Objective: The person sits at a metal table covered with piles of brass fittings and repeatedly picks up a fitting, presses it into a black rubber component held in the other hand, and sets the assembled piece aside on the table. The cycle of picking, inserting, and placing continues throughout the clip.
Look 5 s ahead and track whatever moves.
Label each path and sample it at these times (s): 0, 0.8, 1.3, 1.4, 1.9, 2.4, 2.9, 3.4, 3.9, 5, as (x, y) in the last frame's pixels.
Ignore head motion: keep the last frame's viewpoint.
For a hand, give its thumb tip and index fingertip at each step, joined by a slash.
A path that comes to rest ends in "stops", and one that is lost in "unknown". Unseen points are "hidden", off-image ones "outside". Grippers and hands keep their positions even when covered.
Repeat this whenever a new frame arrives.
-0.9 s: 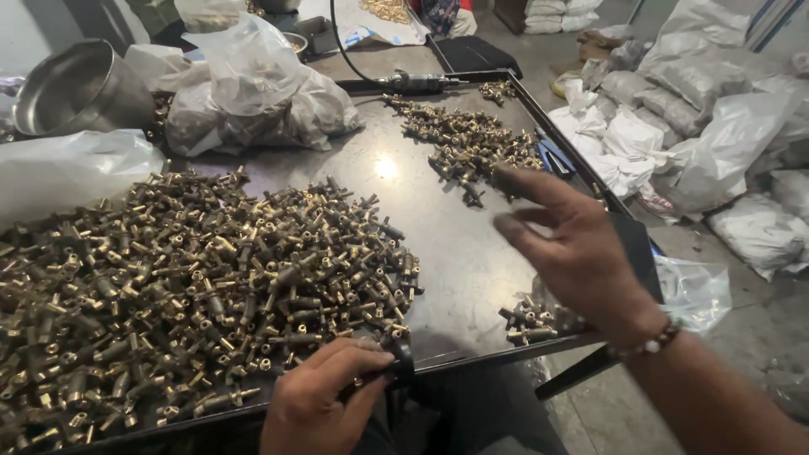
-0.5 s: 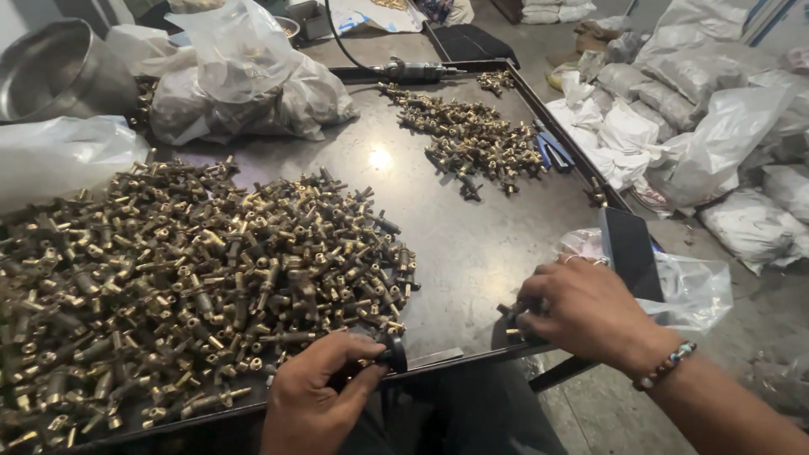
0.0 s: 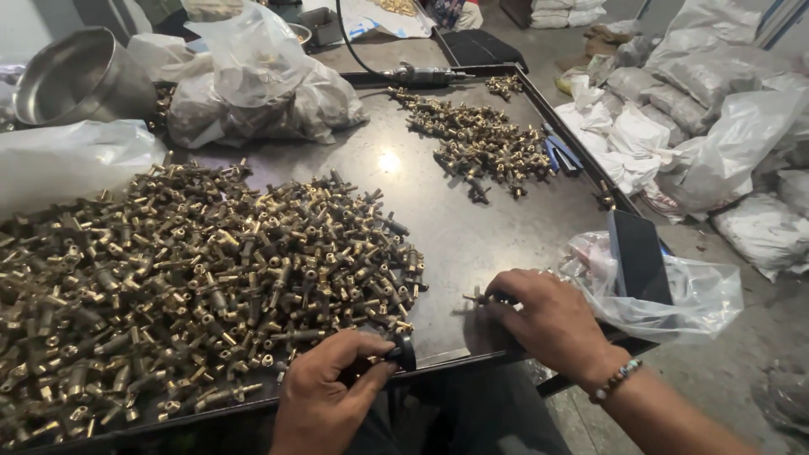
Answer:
black round rubber component: (402, 350) (455, 344) (454, 352) (458, 351) (442, 358) (384, 337) (408, 338) (441, 335) (453, 346) (446, 375)
brass valve fitting: (489, 300) (476, 341) (475, 351) (475, 353) (474, 358) hidden hidden hidden hidden hidden
brass valve fitting: hidden hidden hidden hidden hidden hidden hidden (495, 319) (488, 347) (468, 373)
left hand: (386, 368)/(384, 350) (440, 358)/(438, 338) (436, 364)/(436, 345) (433, 367)/(442, 349) (420, 382)/(422, 361) (372, 357)/(365, 337) (394, 354)/(391, 337) (426, 351)/(421, 330) (435, 362)/(433, 341) (429, 381)/(430, 369)
right hand: (491, 308)/(496, 297) (483, 345)/(467, 342) (484, 353)/(477, 362) (485, 349)/(475, 371) (482, 373)/(472, 367) (505, 268)/(491, 239) (540, 314)/(536, 310) (507, 322)/(490, 311) (501, 358)/(485, 344) (486, 386)/(479, 362)

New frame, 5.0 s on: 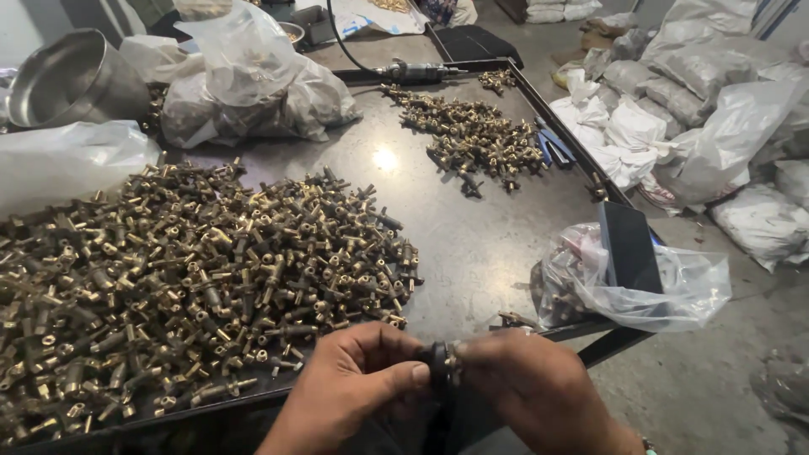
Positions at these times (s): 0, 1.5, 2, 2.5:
black round rubber component: (437, 365) (453, 381) (388, 350) (398, 367)
brass valve fitting: (459, 363) (483, 378) (443, 280) hidden
left hand: (421, 371)/(422, 360) (430, 397)/(430, 373) (373, 367)/(370, 349) (380, 385)/(381, 361)
right hand: (477, 376)/(470, 352) (489, 388)/(472, 370) (471, 286)/(444, 273) (528, 314)/(526, 290)

